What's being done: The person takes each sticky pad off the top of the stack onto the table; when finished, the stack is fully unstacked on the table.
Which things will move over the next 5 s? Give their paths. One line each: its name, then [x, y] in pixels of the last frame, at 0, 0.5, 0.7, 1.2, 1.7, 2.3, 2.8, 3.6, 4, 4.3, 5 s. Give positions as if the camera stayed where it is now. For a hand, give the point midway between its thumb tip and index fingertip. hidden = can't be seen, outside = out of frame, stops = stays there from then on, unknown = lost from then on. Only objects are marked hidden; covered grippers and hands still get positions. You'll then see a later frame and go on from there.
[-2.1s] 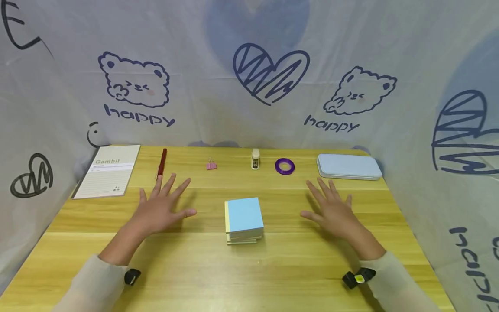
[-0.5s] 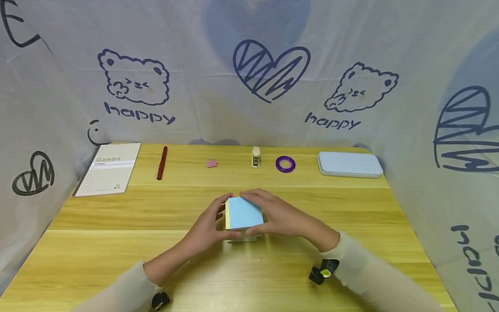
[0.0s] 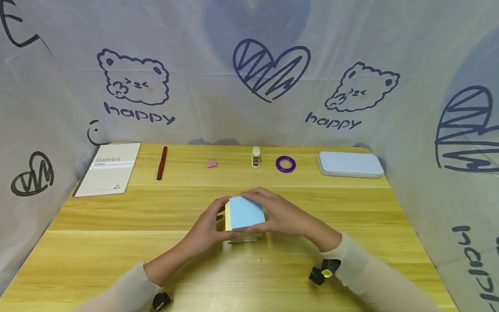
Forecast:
blue sticky pad: [246, 211] [263, 188] [269, 181] [272, 187] stops
yellow sticky pad: hidden [241, 214] [241, 214] [241, 214] [241, 214] [241, 214] [241, 214] [257, 205] [290, 188] [299, 187] [299, 188]
right hand: [243, 209] [258, 187] [264, 180] [267, 185] [266, 186] [253, 193] [243, 211] [257, 201] [287, 185] [296, 184] [295, 186]

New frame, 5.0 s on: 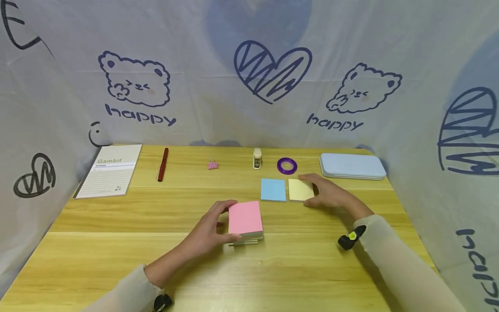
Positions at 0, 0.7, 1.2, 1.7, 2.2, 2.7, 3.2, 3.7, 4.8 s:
pink sticky pad: [245, 218] [245, 218] [245, 218] [246, 219] [276, 205] [324, 192] [330, 192] stops
right hand: [297, 188] [266, 198] [248, 214] [248, 214] [276, 201] [320, 189] [325, 190] [324, 189] [251, 212]

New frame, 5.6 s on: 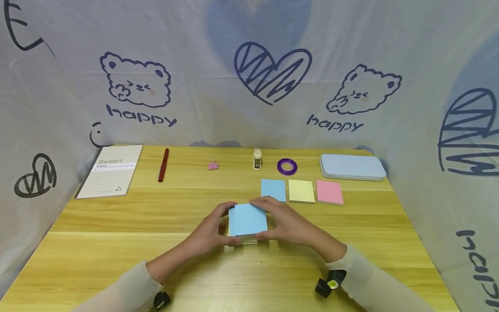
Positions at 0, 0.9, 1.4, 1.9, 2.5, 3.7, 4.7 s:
blue sticky pad: [250, 219] [278, 220] stops
blue sticky pad: [232, 222] [232, 222] [232, 222] [232, 222] [245, 222] [298, 220] [311, 223]
right hand: [252, 216] [276, 216] [275, 216] [261, 211] [246, 218] [294, 217] [307, 219]

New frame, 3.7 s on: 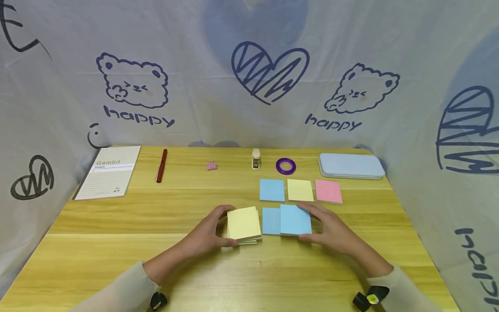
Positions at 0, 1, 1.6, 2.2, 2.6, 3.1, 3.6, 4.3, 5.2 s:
blue sticky pad: [296, 220] [308, 223] stops
yellow sticky pad: [244, 223] [244, 223] [244, 223] [244, 224] [243, 224] [260, 218] [314, 219] [343, 226] [342, 227]
right hand: [293, 216] [305, 219] [291, 212] [251, 218] [249, 218] [265, 213] [315, 215] [342, 223] [304, 213]

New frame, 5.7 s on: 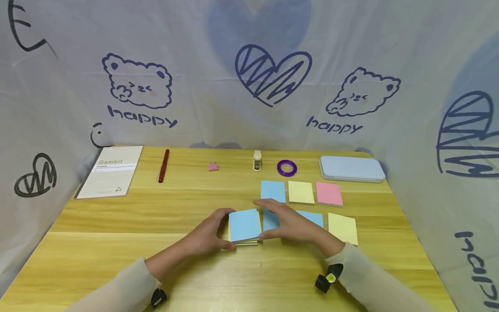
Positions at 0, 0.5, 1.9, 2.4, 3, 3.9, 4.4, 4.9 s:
blue sticky pad: [245, 225] [245, 226] [279, 261] stops
yellow sticky pad: hidden hidden [247, 226] [247, 226] [246, 226] [259, 230] [303, 249] [320, 261]
right hand: [255, 215] [246, 221] [277, 255] [276, 245] [250, 223] [258, 226] [299, 244] [313, 254]

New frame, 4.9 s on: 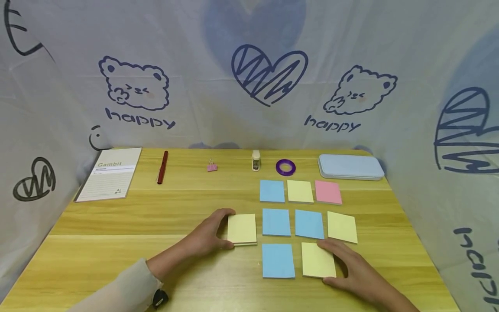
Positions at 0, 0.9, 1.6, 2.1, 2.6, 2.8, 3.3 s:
yellow sticky pad: [242, 228] [242, 228] [241, 228] [245, 228] [290, 237] [318, 246] [352, 262]
right hand: [313, 253] [293, 236] [247, 223] [248, 225] [291, 233] [315, 241] [347, 255]

